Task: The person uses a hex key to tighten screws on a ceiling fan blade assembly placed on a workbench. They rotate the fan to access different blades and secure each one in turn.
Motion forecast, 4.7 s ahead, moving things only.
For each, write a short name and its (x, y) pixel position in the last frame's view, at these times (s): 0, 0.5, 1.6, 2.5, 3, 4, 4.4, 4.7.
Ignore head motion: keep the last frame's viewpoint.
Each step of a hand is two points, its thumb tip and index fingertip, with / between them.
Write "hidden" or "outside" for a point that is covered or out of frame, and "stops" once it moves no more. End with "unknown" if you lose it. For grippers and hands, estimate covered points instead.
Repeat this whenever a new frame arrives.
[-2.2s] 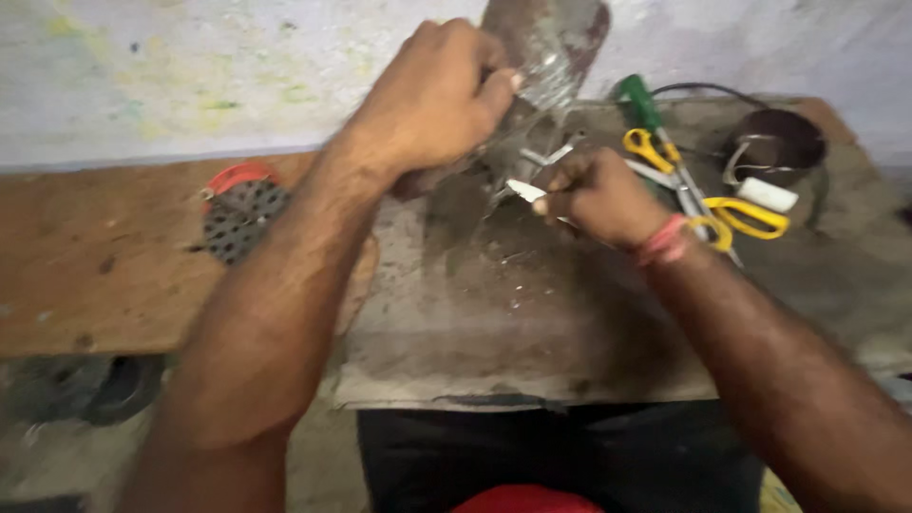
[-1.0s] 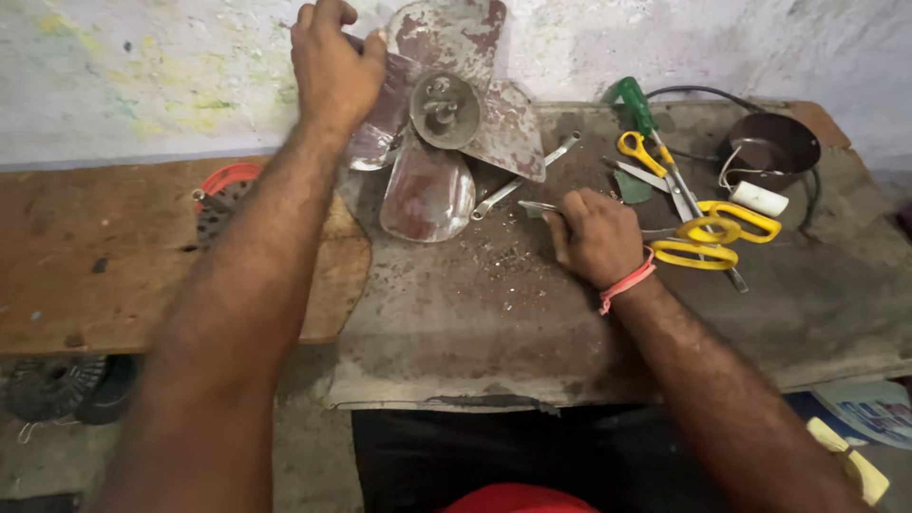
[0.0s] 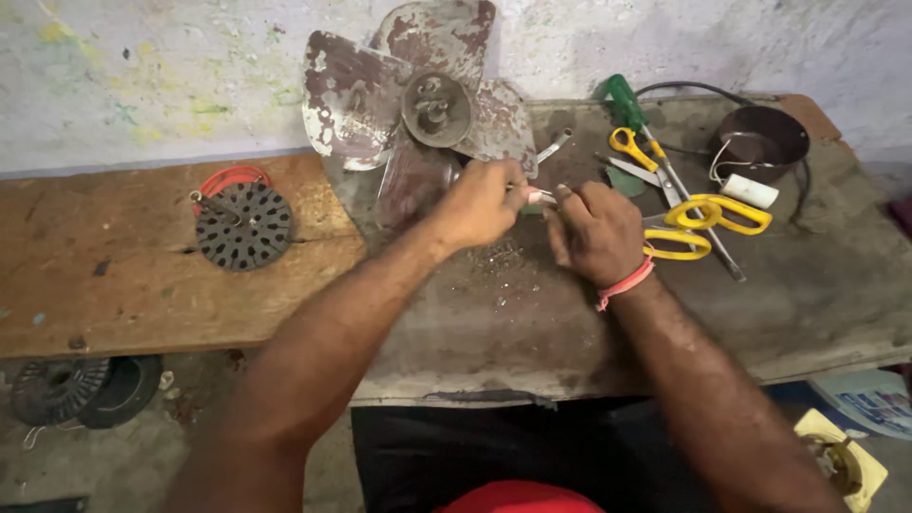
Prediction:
worn maroon metal fan blade assembly: (435, 110) (435, 110) (437, 108) (428, 100) (455, 110) (476, 139) (460, 134) (479, 135)
large yellow-handled scissors: (627, 219) (633, 207) (628, 212) (633, 207) (637, 211) (617, 184) (611, 177) (610, 194)
left hand: (533, 188)/(523, 188) (522, 199)/(522, 164) (416, 185)/(387, 164) (402, 101)/(388, 97) (481, 94)/(480, 80) (494, 85)/(489, 80) (431, 44)/(418, 64) (462, 50)/(467, 51)
right hand: (551, 213)/(560, 191) (561, 200)/(575, 180) (553, 206)/(568, 186) (560, 198)/(579, 189) (567, 201)/(587, 193) (536, 182)/(532, 169) (532, 177)/(526, 161) (531, 183)/(519, 175)

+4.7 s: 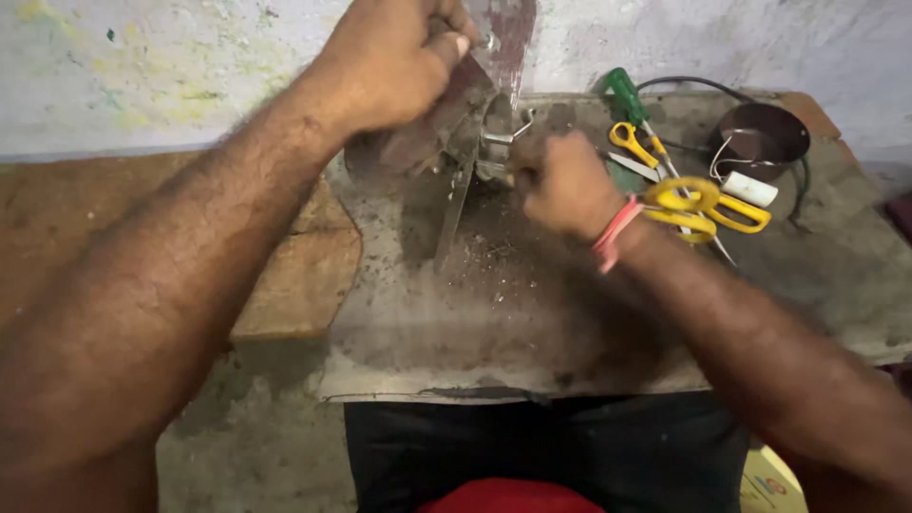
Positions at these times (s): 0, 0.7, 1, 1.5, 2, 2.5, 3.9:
left hand: (457, 36)/(462, 38) (470, 44)/(472, 43) stops
right hand: (526, 176)/(514, 168) (516, 167)/(525, 178) (524, 155)/(534, 151) (521, 175)/(522, 169) (518, 196)/(527, 196) (524, 182)/(530, 177) (540, 142)/(549, 145)

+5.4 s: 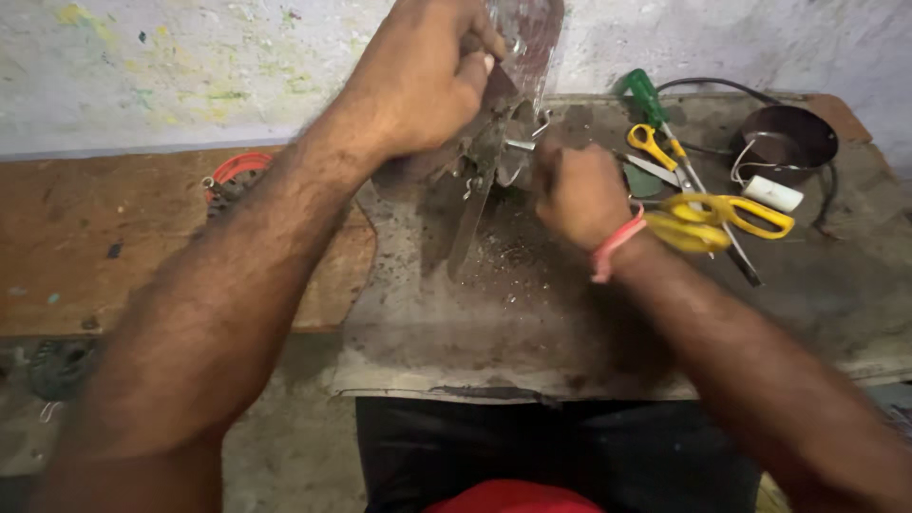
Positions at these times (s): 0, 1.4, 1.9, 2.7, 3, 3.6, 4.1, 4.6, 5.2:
large yellow-handled scissors: (624, 202) (619, 217) (612, 208) (624, 218) (639, 194) (639, 200) (642, 212) (630, 189) (600, 219)
left hand: (486, 53)/(490, 46) (482, 65)/(497, 60) (480, 62)/(493, 49) (487, 64)/(499, 54) (481, 68)/(496, 58) (482, 70)/(496, 60) (483, 69)/(496, 64) (482, 65)/(493, 52) (480, 68)/(490, 56)
right hand: (544, 191)/(549, 179) (532, 191)/(536, 182) (530, 200)/(542, 209) (536, 185)/(539, 174) (556, 159)/(563, 165) (552, 177)/(558, 177) (546, 193)/(552, 188) (539, 160)/(547, 157) (530, 185)/(533, 179)

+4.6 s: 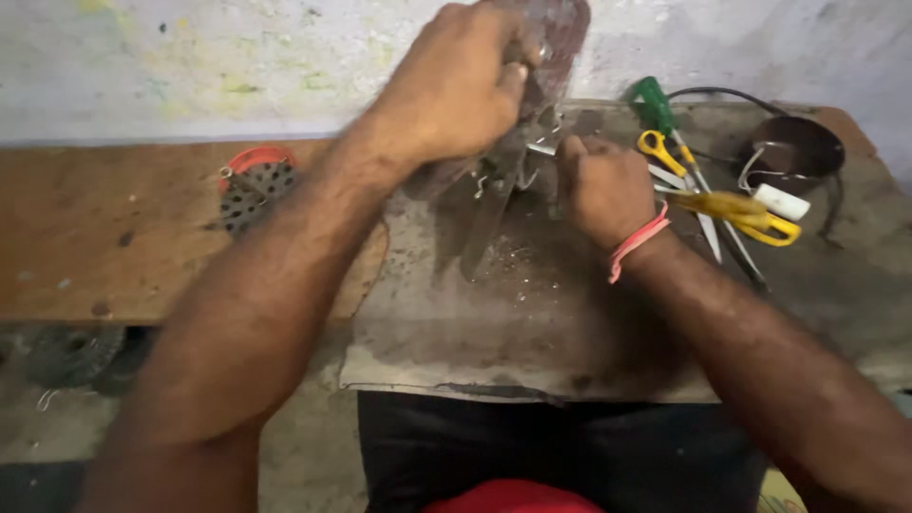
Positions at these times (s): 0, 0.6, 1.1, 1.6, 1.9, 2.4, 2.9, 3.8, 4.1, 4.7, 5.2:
worn maroon metal fan blade assembly: (509, 141) (505, 138) (515, 140) (515, 144) (519, 145) (520, 148) (515, 150) (516, 148) (516, 150) (461, 113) (435, 113)
large yellow-handled scissors: (647, 192) (616, 221) (645, 216) (629, 219) (661, 220) (652, 227) (625, 229) (630, 220) (670, 207) (653, 208) (646, 216)
left hand: (510, 65)/(520, 53) (507, 68)/(518, 56) (514, 70)/(521, 60) (512, 69)/(522, 58) (515, 77)/(532, 69) (525, 77)/(537, 69) (516, 87)/(531, 76) (514, 79)/(530, 70) (514, 79)/(532, 70) (397, 28)/(372, 13) (473, 117)/(466, 94)
right hand: (557, 161)/(565, 158) (547, 186)/(550, 180) (546, 194)/(551, 195) (548, 204)/(559, 203) (571, 174)/(574, 168) (553, 187)/(568, 183) (552, 197)/(560, 188) (551, 187)/(562, 185) (563, 165)/(578, 160) (569, 188)/(588, 185) (573, 199)/(584, 195)

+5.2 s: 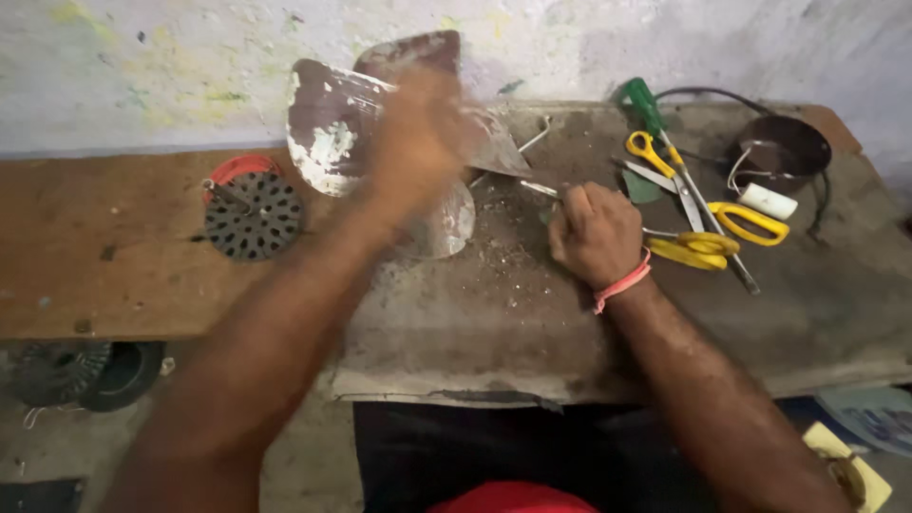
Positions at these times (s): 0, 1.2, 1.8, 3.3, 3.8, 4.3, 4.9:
worn maroon metal fan blade assembly: (425, 131) (425, 131) (410, 130) hidden hidden (479, 116) hidden
large yellow-handled scissors: (636, 228) (642, 228) (638, 231) (604, 194) (628, 162) (589, 185) (598, 178)
left hand: (461, 133)/(453, 110) (429, 167)/(407, 143) (397, 208)/(390, 206) unknown
right hand: (563, 212)/(574, 208) (571, 210)/(579, 202) (563, 213)/(583, 216) (535, 156)/(539, 150) (526, 134)/(521, 122) (498, 154)/(520, 144) (515, 147)/(512, 137)

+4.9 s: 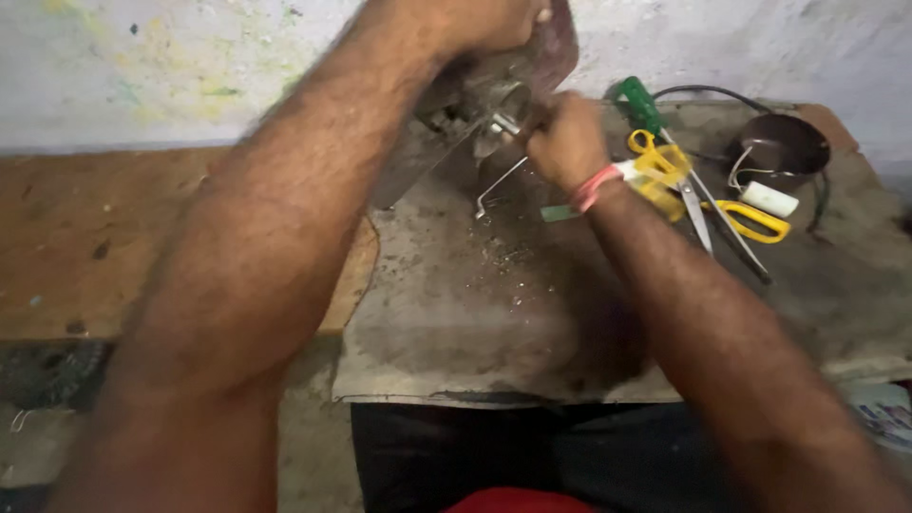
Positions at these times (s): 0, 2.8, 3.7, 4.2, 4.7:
large yellow-handled scissors: (604, 162) (598, 174) (589, 188) (572, 201) (539, 185)
right hand: (522, 130)/(518, 120) (531, 122)/(529, 125) (521, 137)/(528, 135) (506, 157)/(513, 155) (508, 167)/(513, 160)

